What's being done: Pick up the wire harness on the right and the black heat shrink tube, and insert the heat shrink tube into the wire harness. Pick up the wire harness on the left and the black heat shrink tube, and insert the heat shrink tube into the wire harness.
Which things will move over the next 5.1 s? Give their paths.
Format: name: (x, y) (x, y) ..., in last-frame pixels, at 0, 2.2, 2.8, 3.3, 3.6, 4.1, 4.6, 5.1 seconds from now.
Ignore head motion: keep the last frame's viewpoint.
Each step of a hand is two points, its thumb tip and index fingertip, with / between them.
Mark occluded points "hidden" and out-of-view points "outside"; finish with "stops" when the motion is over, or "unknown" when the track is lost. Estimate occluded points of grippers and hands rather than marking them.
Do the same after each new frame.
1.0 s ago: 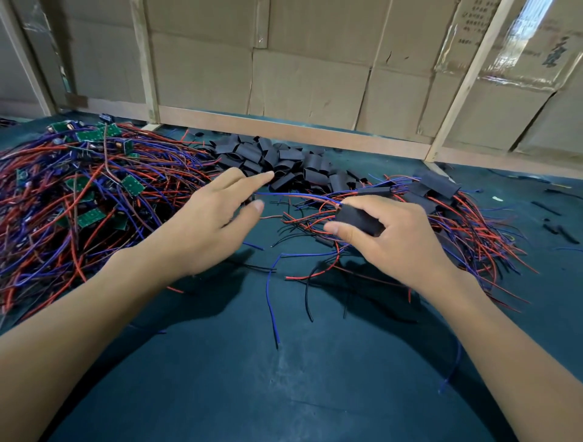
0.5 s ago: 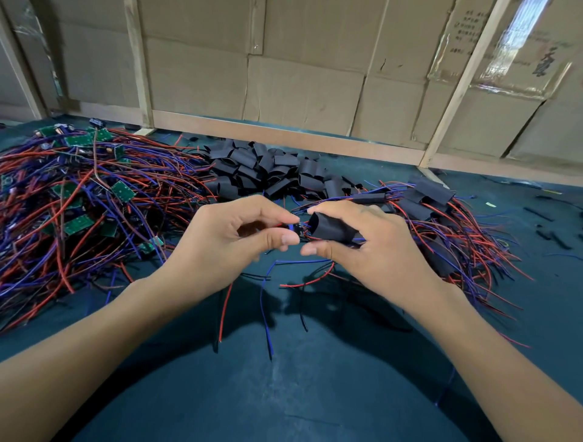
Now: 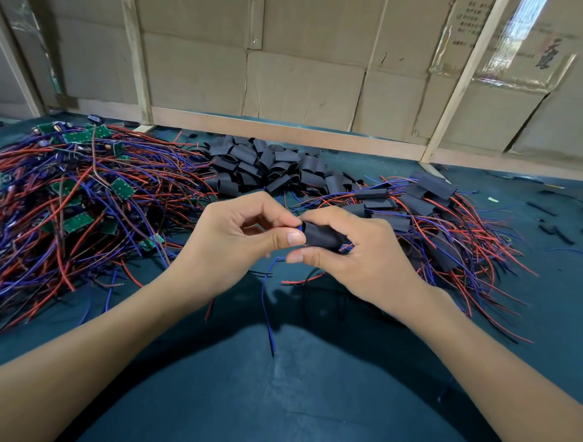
black heat shrink tube: (322, 236) (419, 197) stops
wire harness with green circuit board: hidden (332, 202) (384, 279) (381, 277) (381, 275) (392, 265) (389, 268) (355, 250)
black heat shrink tube: hidden hidden hidden hidden hidden (330, 215) (316, 214) (272, 188)
left hand: (303, 236)/(296, 228) (324, 72)/(321, 69) (291, 197)/(306, 187) (233, 202)/(233, 192) (252, 187)/(250, 182) (332, 228)/(312, 225) (331, 229)/(331, 204) (300, 186)/(294, 188)
right hand: (293, 257)/(301, 225) (341, 201)/(317, 194) (335, 199)/(319, 221) (333, 195)/(322, 213) (335, 197)/(328, 212) (347, 192)/(347, 197) (339, 201)/(340, 210) (322, 230)/(322, 228)

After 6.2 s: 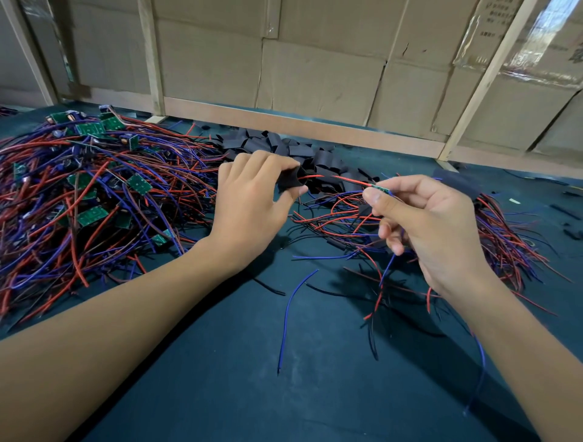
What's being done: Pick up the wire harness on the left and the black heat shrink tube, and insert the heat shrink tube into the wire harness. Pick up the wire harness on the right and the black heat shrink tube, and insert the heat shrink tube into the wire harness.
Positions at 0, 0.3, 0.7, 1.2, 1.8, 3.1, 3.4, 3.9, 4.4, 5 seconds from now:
wire harness with green circuit board: (381, 190) (357, 189) (362, 189) (360, 197) (356, 195) hidden hidden hidden hidden hidden
black heat shrink tube: (290, 178) (330, 192) (327, 189) (340, 198) (339, 198) hidden hidden (454, 203) stops
wire harness with green circuit board: hidden hidden hidden hidden hidden hidden hidden hidden (267, 211) (317, 192)
loose brown wire: hidden hidden hidden hidden hidden hidden hidden (316, 187) (315, 248) (315, 248)
left hand: (302, 184)/(290, 167) (330, 197)/(325, 176) (329, 195)/(323, 176) (342, 206)/(336, 181) (345, 201)/(339, 181) (250, 215)/(254, 207) (262, 219)/(261, 216) (313, 149)/(326, 137) (252, 217)/(256, 208) (315, 190)/(308, 190)
right hand: (370, 193)/(377, 192) (370, 197)/(364, 186) (374, 195)/(367, 191) (358, 204)/(357, 203) (354, 199)/(355, 193) (469, 164)/(453, 157) (418, 189)/(397, 187) (366, 204)/(359, 195) (345, 225)/(339, 226) (346, 223)/(341, 225)

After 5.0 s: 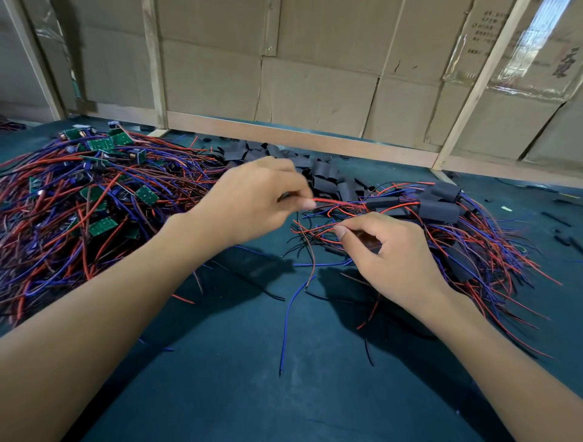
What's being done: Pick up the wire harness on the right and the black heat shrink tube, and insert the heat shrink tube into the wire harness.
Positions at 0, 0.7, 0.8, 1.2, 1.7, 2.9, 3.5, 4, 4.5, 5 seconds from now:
wire harness with green circuit board: (314, 201) (353, 181) (370, 187) (406, 187) (405, 194) (439, 192) (423, 203) (423, 200) (364, 205) (351, 194)
black heat shrink tube: hidden hidden hidden hidden hidden (308, 213) (313, 219) (315, 216) (304, 204) (317, 203)
left hand: (312, 200)/(306, 200) (314, 130)/(325, 132) (324, 141)/(335, 141) (263, 150)/(273, 161) (285, 198)/(268, 195) (304, 225)/(309, 208) (311, 229)/(318, 209) (311, 231)/(319, 210) (293, 212)/(301, 204) (306, 216)/(309, 191)
right hand: (343, 231)/(338, 233) (346, 206)/(352, 172) (359, 199)/(359, 178) (390, 200)/(377, 184) (405, 187)/(383, 175) (396, 189)/(415, 206) (379, 199)/(400, 215) (379, 196)/(400, 212) (355, 222)/(354, 208) (366, 200)/(360, 209)

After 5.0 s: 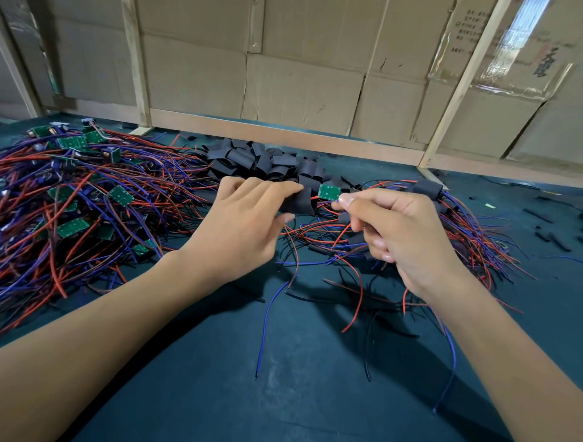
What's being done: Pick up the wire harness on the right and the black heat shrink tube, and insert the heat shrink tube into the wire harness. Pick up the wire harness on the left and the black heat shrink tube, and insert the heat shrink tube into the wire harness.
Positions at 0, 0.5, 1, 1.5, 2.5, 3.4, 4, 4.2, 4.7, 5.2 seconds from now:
wire harness with green circuit board: (330, 192) (326, 204) (326, 212) (329, 204) (424, 191) hidden hidden hidden hidden hidden
black heat shrink tube: (297, 201) (300, 201) (310, 207) (314, 201) (419, 188) hidden hidden hidden hidden hidden
wire harness with green circuit board: hidden hidden hidden hidden hidden (197, 215) (272, 230) (235, 240) (252, 211) (293, 172)
left hand: (285, 214)/(289, 189) (288, 215)/(294, 189) (291, 219)/(302, 193) (292, 212)/(306, 183) (200, 208)/(200, 208) (303, 214)/(324, 204) (289, 250)/(292, 202) (235, 264)/(236, 242) (260, 216)/(263, 210) (286, 182)/(298, 167)
right hand: (344, 198)/(339, 207) (339, 205)/(337, 215) (338, 211)/(336, 219) (328, 212)/(329, 202) (443, 187)/(435, 174) (306, 253)/(315, 248) (328, 222)/(322, 224) (332, 221)/(327, 224) (361, 194)/(382, 170) (321, 210)/(318, 207)

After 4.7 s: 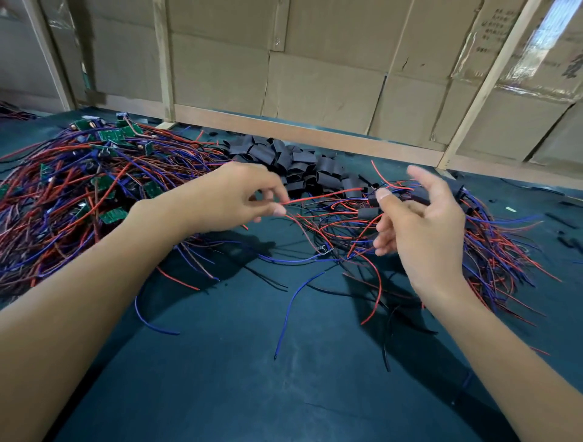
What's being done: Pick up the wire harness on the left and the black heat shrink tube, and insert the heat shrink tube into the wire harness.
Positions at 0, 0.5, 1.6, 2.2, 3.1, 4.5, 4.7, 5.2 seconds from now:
wire harness with green circuit board: (276, 204) (320, 167) (405, 252) (398, 265) (398, 269) (401, 266) (399, 273) (382, 240)
black heat shrink tube: hidden hidden hidden hidden (350, 226) (326, 211) (340, 227) (287, 180)
wire harness with green circuit board: (322, 251) (322, 251) (305, 249) (296, 246) stops
left hand: (283, 209)/(286, 204) (313, 176)/(325, 162) (297, 147)/(284, 182) (278, 192)/(269, 187) (355, 240)/(351, 220) (338, 225)/(334, 202) (342, 235)/(344, 208) (295, 175)/(302, 184)
right hand: (385, 191)/(406, 168) (346, 204)/(342, 202) (448, 149)/(417, 158) (399, 168)/(378, 186) (376, 182)/(355, 197) (360, 216)/(379, 245) (355, 229)/(376, 251) (349, 231)/(344, 215)

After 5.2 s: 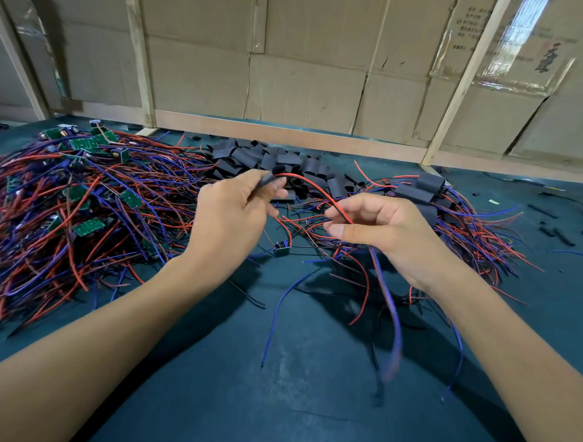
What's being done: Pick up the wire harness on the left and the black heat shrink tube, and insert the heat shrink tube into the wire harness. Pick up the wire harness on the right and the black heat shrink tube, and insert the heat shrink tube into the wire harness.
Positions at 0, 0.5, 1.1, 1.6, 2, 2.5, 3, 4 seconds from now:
wire harness with green circuit board: (366, 239) (351, 210) (331, 208) (333, 213) (347, 196) (435, 188) hidden hidden
black heat shrink tube: (268, 182) (270, 186) (314, 207) (317, 212) (330, 196) (421, 185) hidden hidden
wire harness with green circuit board: (281, 249) (281, 249) hidden hidden hidden hidden (304, 199) (348, 216)
left hand: (276, 177)/(284, 186) (282, 192)/(275, 184) (310, 212)/(303, 189) (319, 218)/(312, 188) (321, 224)/(311, 160) (295, 225)/(297, 186) (312, 211)/(315, 150) (295, 209)/(297, 208)
right hand: (332, 231)/(327, 216) (341, 218)/(346, 215) (342, 198)/(337, 204) (334, 211)/(331, 212) (349, 192)/(354, 193) (436, 181)/(450, 173) (348, 203)/(357, 176) (342, 224)/(339, 197)

